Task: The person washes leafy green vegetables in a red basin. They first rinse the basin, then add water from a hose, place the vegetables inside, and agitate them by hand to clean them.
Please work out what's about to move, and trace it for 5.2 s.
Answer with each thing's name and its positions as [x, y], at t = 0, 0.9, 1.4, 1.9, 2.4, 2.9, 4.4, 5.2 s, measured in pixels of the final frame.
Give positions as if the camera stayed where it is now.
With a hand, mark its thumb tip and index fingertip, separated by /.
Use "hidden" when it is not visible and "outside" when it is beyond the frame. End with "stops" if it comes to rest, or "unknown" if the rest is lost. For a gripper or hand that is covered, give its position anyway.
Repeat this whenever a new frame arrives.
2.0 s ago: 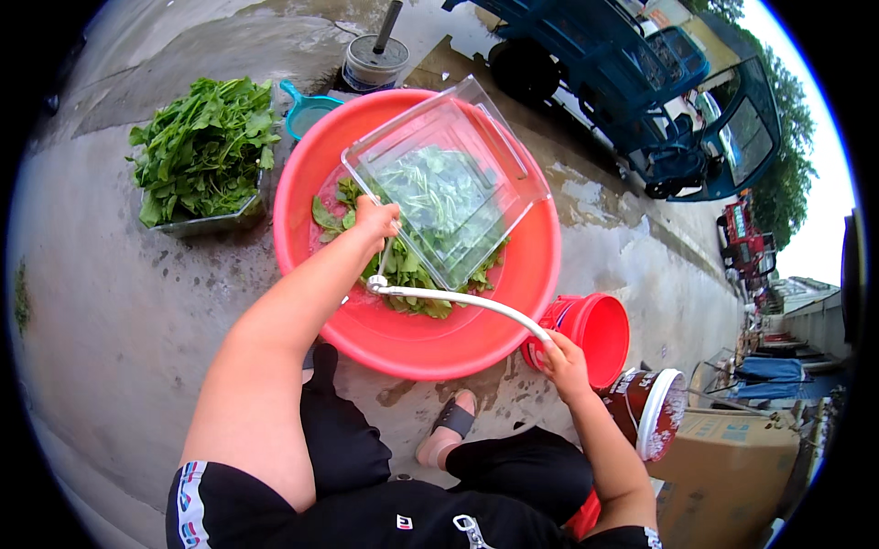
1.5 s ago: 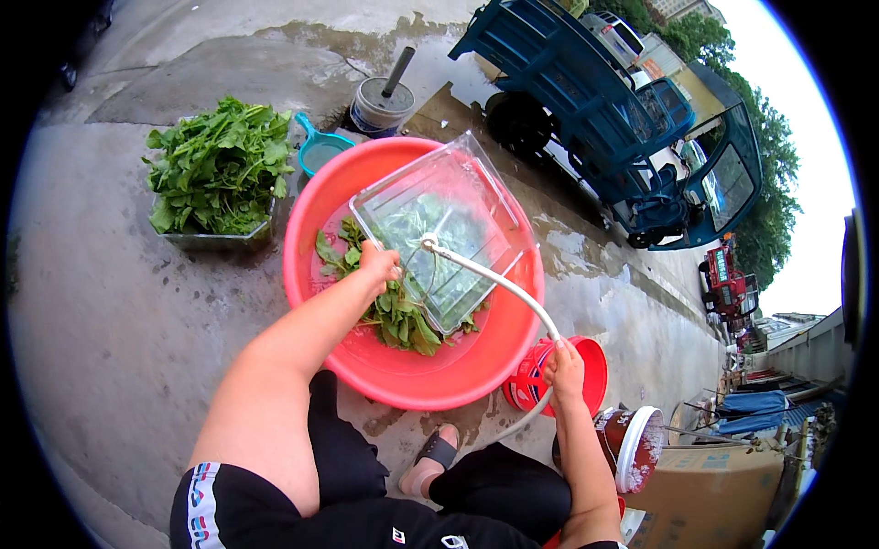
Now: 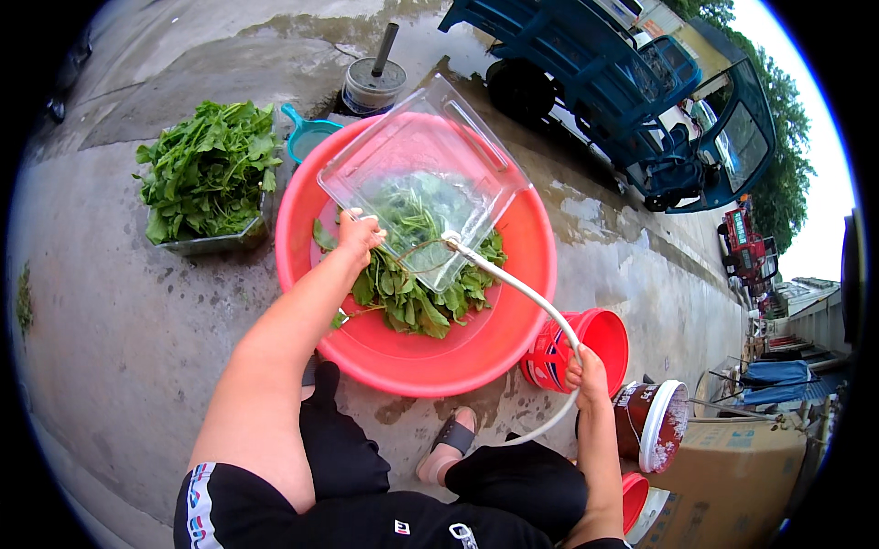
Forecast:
clear plastic bin: [423, 181] [406, 154] [473, 224] [502, 243] [500, 221] [397, 190] [587, 345] [620, 348]
white hose: [552, 310] [440, 331] [469, 352] stops
left hand: [377, 225]/[360, 211] [354, 203]/[338, 187] [394, 251]/[392, 237] [421, 268]/[422, 268] [417, 267]/[419, 269] [443, 244]/[452, 248] [534, 357]/[522, 333] [350, 274]/[360, 254]
right hand: [580, 346]/[565, 345] [448, 344]/[459, 323] [517, 281]/[512, 278] [545, 298]/[539, 297] [501, 281]/[544, 271] [451, 318]/[513, 265] [588, 401]/[582, 400] [522, 398]/[523, 380]

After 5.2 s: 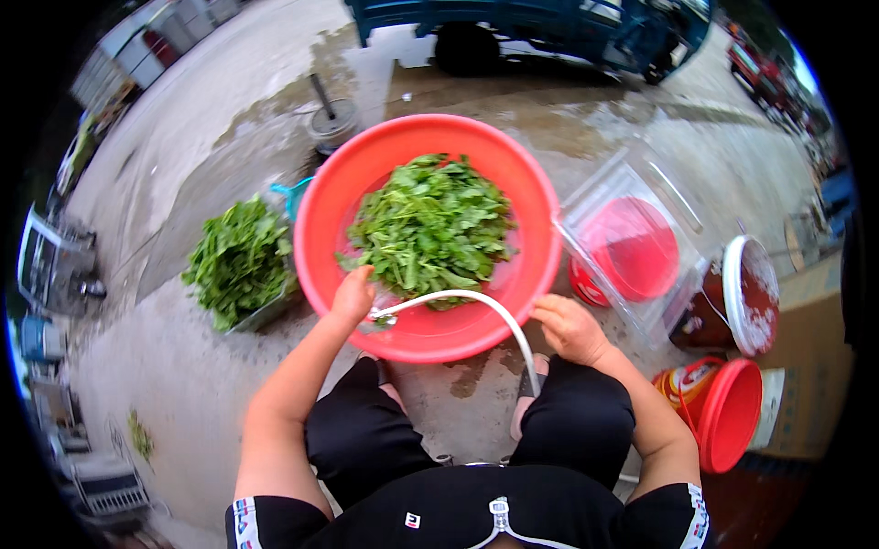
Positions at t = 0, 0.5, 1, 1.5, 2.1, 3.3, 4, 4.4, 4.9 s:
white hose: [488, 301] [438, 306] [434, 299] [436, 309] [476, 299] [438, 301] [418, 296] [451, 307] [513, 288]
left hand: [371, 287]/[372, 268] [384, 327]/[378, 317] [389, 329]/[381, 319] [388, 334]/[382, 328] [387, 330]/[390, 311] [379, 337]/[380, 322] [378, 340]/[374, 331] stops
right hand: [553, 327]/[542, 309] [504, 342]/[496, 301] [507, 339]/[497, 298] [501, 340]/[491, 299] [511, 340]/[517, 293] [462, 318]/[469, 294] [449, 305]/[453, 300] [483, 317]/[489, 316] [550, 293]/[554, 296]

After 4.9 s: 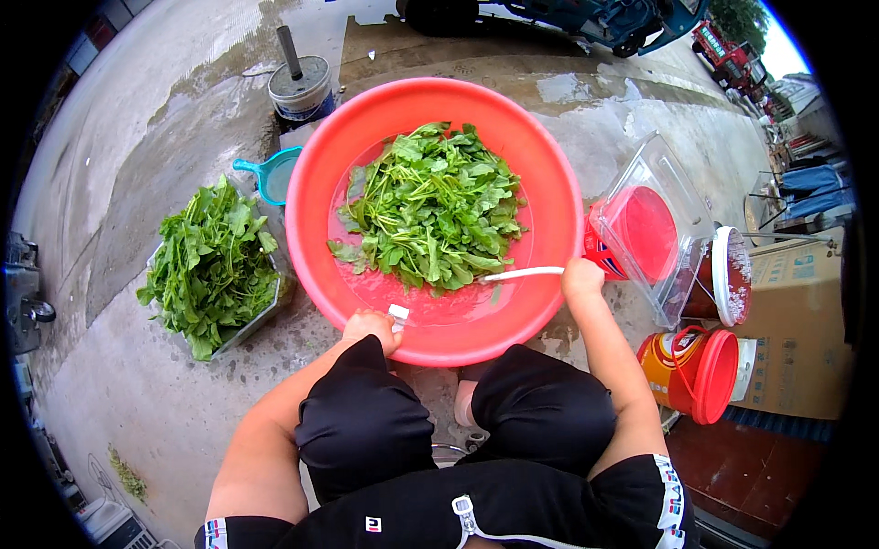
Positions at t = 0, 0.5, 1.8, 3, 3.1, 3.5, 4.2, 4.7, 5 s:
white hose: [543, 270] [549, 241] [565, 237] [555, 227] stops
left hand: [398, 333]/[388, 324] [399, 335]/[387, 327] [397, 338]/[383, 333] [408, 324]/[415, 304] [404, 327]/[410, 308] [418, 265]/[416, 245] [398, 231]/[404, 216] [398, 245]/[393, 239] [415, 210]/[411, 205]
right hand: [570, 272]/[573, 274] [567, 256]/[571, 255] [542, 228]/[545, 205] [516, 293]/[516, 288] stops

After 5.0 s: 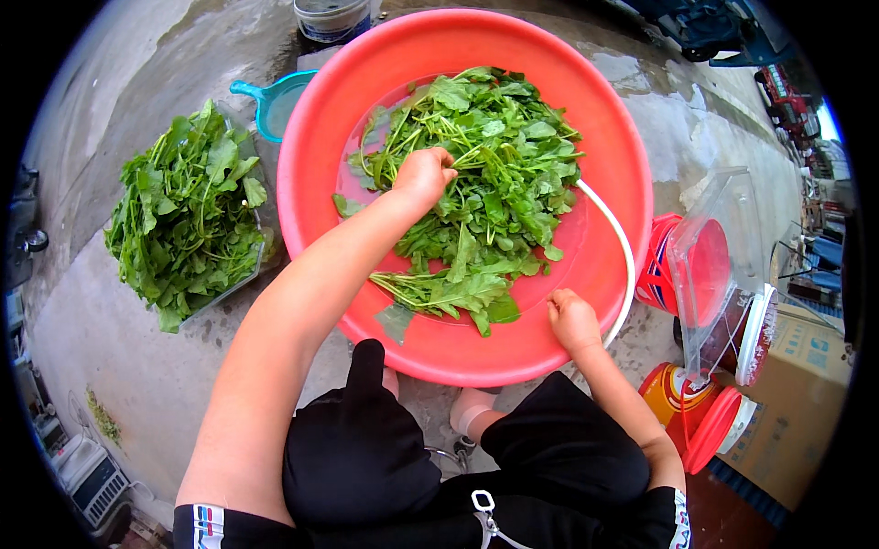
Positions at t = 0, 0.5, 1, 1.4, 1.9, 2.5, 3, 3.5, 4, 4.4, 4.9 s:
leafy green sprig: [478, 154] [477, 159] [505, 200] [504, 280] [523, 289] [509, 307] [511, 322] [524, 343] [534, 350] [529, 355] [514, 307]
left hand: [452, 173]/[448, 165] [448, 181]/[448, 182] [464, 240]/[463, 235] [483, 275]/[484, 269] [483, 279]/[482, 278] [478, 282]/[476, 282] [484, 283]/[484, 277] [482, 290]/[486, 290] [480, 307]/[482, 304] [482, 311]/[485, 302] [424, 241]/[423, 253]
right hand: [552, 302]/[554, 300] [552, 302]/[554, 300] [515, 281]/[513, 247] [492, 287]/[495, 276] [503, 285]/[506, 280] [488, 296]/[493, 293] [486, 294]/[483, 302] [486, 303]/[476, 316] [495, 318]/[487, 334] [503, 323]/[496, 341] [518, 287]/[526, 258]

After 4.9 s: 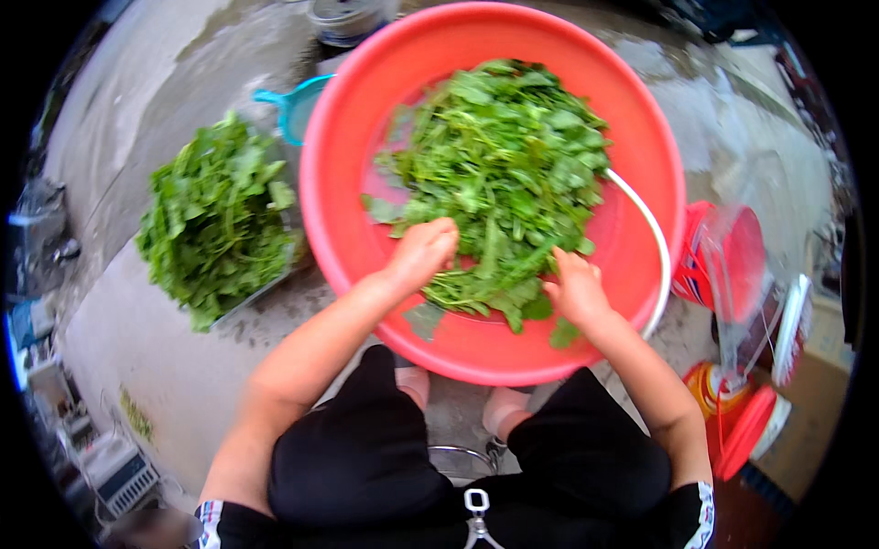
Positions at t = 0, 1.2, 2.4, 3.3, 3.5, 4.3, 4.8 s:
left hand: [452, 238]/[451, 250] [535, 311]/[537, 302] [391, 184]/[394, 169] [394, 248]/[388, 243] [387, 236]/[381, 228] [384, 236]/[370, 222] [377, 251]/[375, 230]
right hand: [551, 284]/[558, 253] [509, 306]/[499, 287] [573, 262]/[574, 251] [550, 290]/[554, 281] [576, 259]/[579, 253] [592, 247]/[597, 225] [592, 253]/[595, 235]

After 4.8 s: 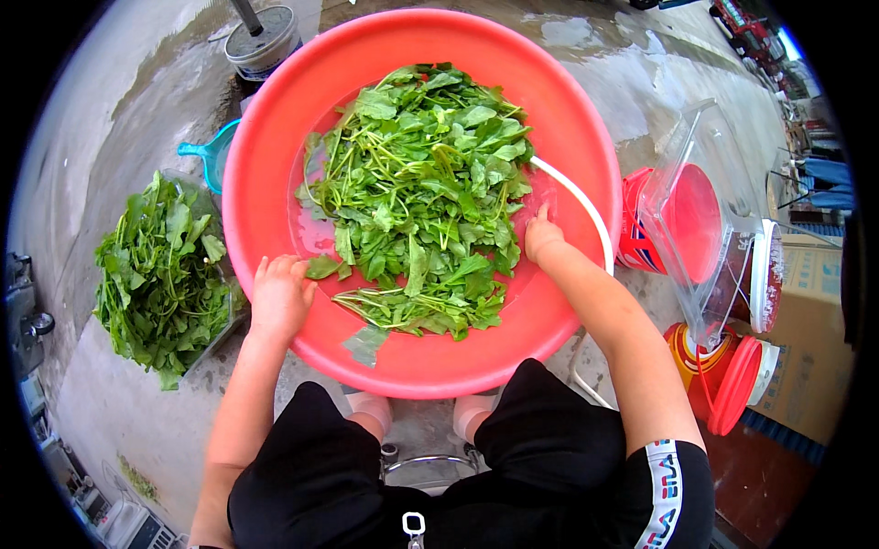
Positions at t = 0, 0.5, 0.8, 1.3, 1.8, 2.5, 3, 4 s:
pile of leafy greens: [420, 195] [439, 192] [411, 191] [430, 172] [414, 181] [412, 193] [414, 193] [404, 209]
left hand: [310, 285]/[304, 266] [339, 283]/[328, 283] [335, 274]/[330, 266] [344, 267]/[331, 266] [323, 274]/[309, 281] [325, 292]/[313, 293] stops
right hand: [534, 243]/[536, 223] [532, 258]/[530, 250] [438, 308]/[407, 285] [455, 268]/[427, 241] [414, 304]/[391, 265] [406, 222]/[423, 165] [407, 325]/[394, 285] [410, 232]/[410, 235]

